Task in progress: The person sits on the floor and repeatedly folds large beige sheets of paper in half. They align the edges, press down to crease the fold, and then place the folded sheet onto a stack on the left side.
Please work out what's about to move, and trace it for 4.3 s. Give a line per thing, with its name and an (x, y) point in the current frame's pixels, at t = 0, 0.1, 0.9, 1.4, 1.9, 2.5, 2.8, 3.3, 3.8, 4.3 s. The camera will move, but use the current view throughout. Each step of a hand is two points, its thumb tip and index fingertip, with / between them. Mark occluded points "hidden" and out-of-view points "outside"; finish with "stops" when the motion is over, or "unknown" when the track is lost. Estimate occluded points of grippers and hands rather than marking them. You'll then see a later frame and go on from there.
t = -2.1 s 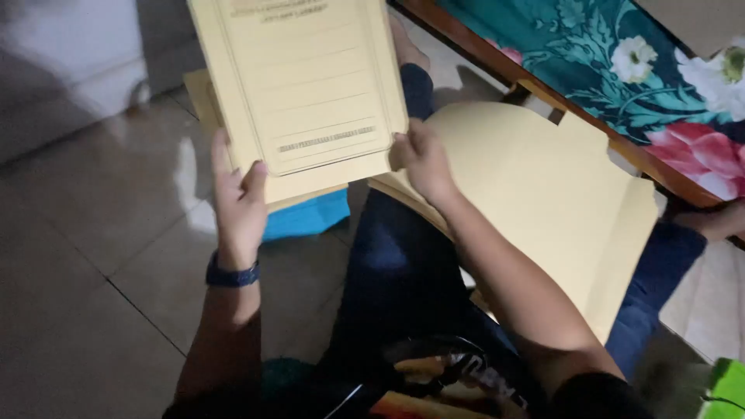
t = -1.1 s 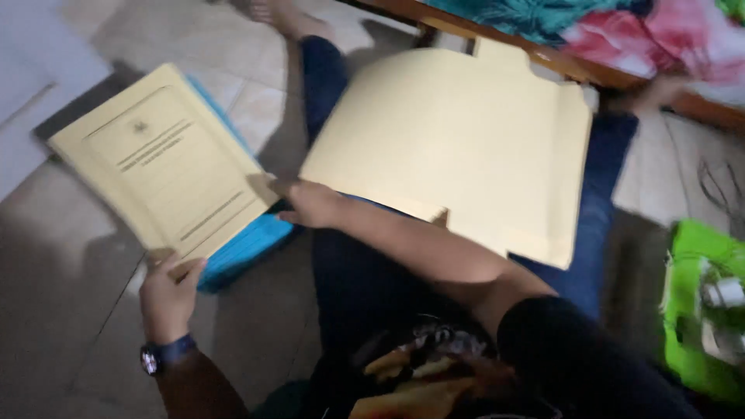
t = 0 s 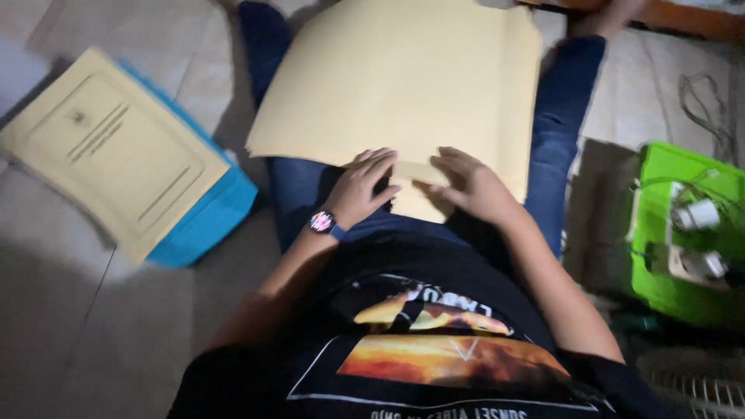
beige printed paper folder: (405, 87) (393, 91) (402, 85) (402, 85) (404, 81) (378, 87) (369, 83) (382, 86) (382, 85) (453, 120)
left hand: (402, 187)/(400, 155) (395, 176)/(398, 151) (421, 170)/(425, 144) (424, 158)/(421, 138) (416, 155)/(435, 137) (406, 168)/(430, 139) (417, 178)/(448, 166) (412, 182)/(450, 171) (438, 167)/(451, 157) (377, 126)/(378, 150)
right hand: (436, 185)/(434, 159) (452, 158)/(442, 152) (433, 173)/(445, 139) (436, 171)/(443, 137) (438, 163)/(437, 135) (457, 164)/(466, 135) (452, 172)/(457, 138) (477, 53)/(496, 37) (505, 110)/(497, 102) (552, 105)/(589, 69)

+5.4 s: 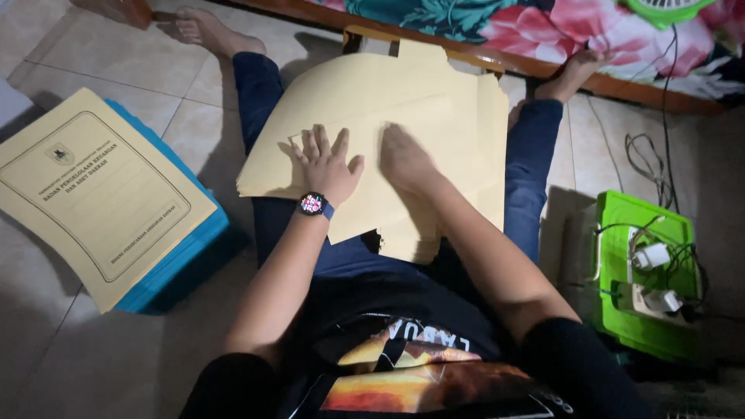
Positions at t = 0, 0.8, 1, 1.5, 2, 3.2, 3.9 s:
beige printed paper folder: (390, 163) (390, 167) (399, 169) (394, 157) (410, 90) (78, 196) (81, 191)
left hand: (363, 155)/(344, 130) (375, 202)/(360, 166) (372, 241)/(371, 187) (350, 213)/(352, 201) (339, 182)/(342, 199) (147, 279)/(105, 272) (148, 277)/(109, 271)
right hand: (384, 154)/(384, 131) (454, 164)/(472, 147) (398, 188)/(411, 158) (513, 156)/(524, 136) (436, 177)/(432, 156) (193, 199)/(193, 185) (185, 228)/(190, 199)

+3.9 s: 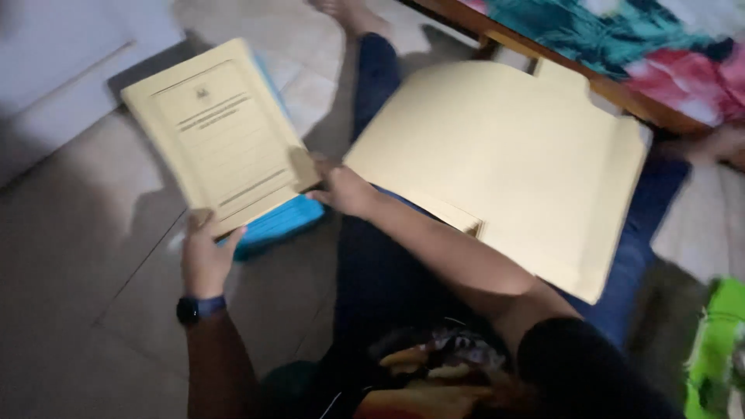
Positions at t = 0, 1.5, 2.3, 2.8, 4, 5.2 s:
beige printed paper folder: (221, 134) (245, 149) stops
beige printed paper folder: (506, 163) (570, 182) (566, 180) (568, 181) (544, 174) (591, 177)
left hand: (248, 224)/(216, 209) (487, 253)/(493, 212) (489, 246)/(493, 215) (490, 245)/(494, 214) (488, 241)/(496, 214) (504, 243)/(512, 232)
right hand: (293, 189)/(300, 163) (512, 260)/(522, 235) (517, 257)/(523, 236) (517, 256)/(523, 237) (522, 236)/(523, 209) (570, 256)/(609, 226)

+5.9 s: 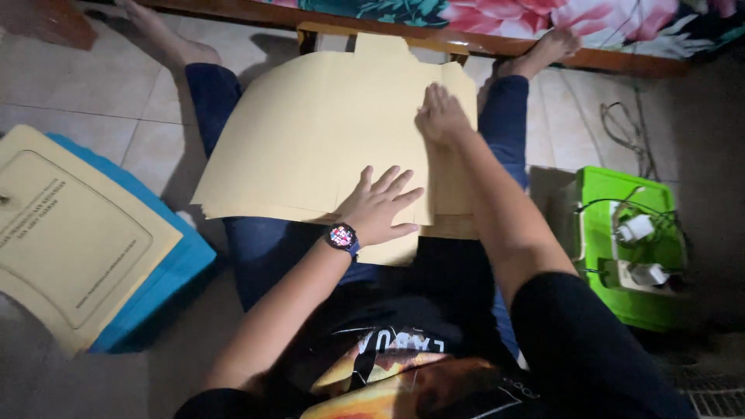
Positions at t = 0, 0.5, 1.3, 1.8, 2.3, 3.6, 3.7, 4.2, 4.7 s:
beige printed paper folder: (332, 137) (337, 134) (391, 146) (360, 160) (359, 160) (428, 83) (395, 92) (271, 131) (13, 235)
left hand: (422, 224)/(422, 191) (409, 210)/(418, 193) (284, 163)/(280, 150) (330, 162)/(307, 132) (320, 153)/(304, 127) (353, 177)/(355, 174) (347, 174)/(343, 166) (231, 201)/(220, 180) (18, 314)/outside
right hand: (418, 111)/(428, 87) (408, 177)/(414, 165) (474, 139)/(480, 125) (435, 147)/(439, 133) (380, 107)/(395, 83) (443, 160)/(446, 140) (445, 168)/(449, 157) (371, 160)/(379, 137) (146, 211)/(140, 183)

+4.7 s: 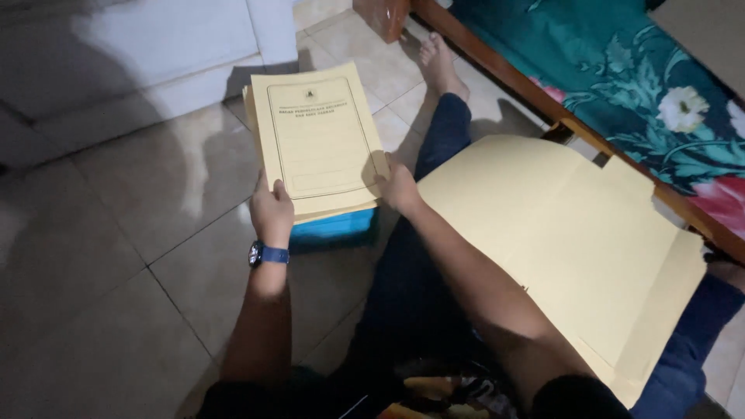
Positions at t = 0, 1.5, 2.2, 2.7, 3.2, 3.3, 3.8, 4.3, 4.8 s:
beige printed paper folder: (565, 244) (573, 236) (562, 232) (557, 229) (562, 226) (566, 220) (539, 219) (529, 217) (523, 214)
left hand: (276, 182)/(262, 171) (519, 325)/(537, 280) (538, 297)/(541, 279) (541, 300)/(541, 281) (534, 293)/(580, 280) (535, 275)/(572, 266) (509, 293)/(545, 290) (508, 306)/(550, 313) (523, 302)/(555, 317)
right hand: (375, 173)/(384, 153) (544, 342)/(570, 307) (534, 306)/(547, 280) (546, 311)/(569, 288) (557, 305)/(548, 310) (555, 308)/(563, 291) (570, 320)/(593, 296) (568, 304)/(596, 281) (589, 271)/(615, 263)

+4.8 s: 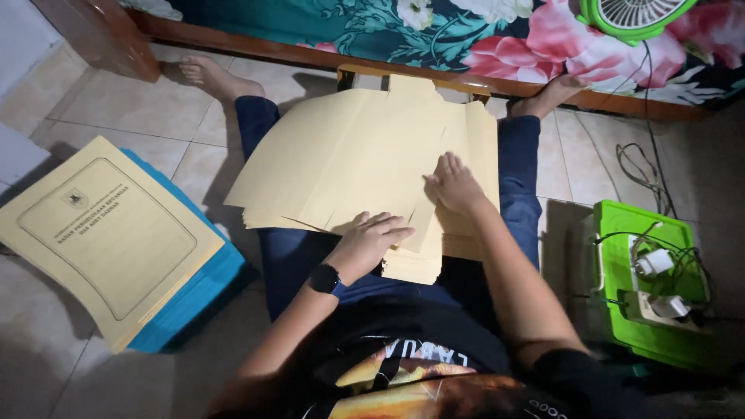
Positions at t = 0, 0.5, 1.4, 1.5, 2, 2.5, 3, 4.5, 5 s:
beige printed paper folder: (355, 165) (428, 197) (393, 185) (390, 182) (390, 185) (380, 180) (275, 104) (105, 227) (133, 226)
left hand: (388, 237)/(414, 232) (341, 208)/(347, 217) (352, 172)/(343, 149) (345, 170)/(341, 150) (343, 169)/(329, 151) (350, 227)/(350, 211) (233, 219)/(248, 227) (206, 266)/(192, 261) (395, 255)/(388, 218)
right hand: (428, 176)/(443, 157) (490, 184)/(507, 149) (358, 190)/(354, 165) (352, 184)/(348, 155) (439, 184)/(450, 160) (443, 197)/(455, 171) (361, 191)/(359, 152) (286, 222)/(274, 204) (417, 258)/(425, 219)

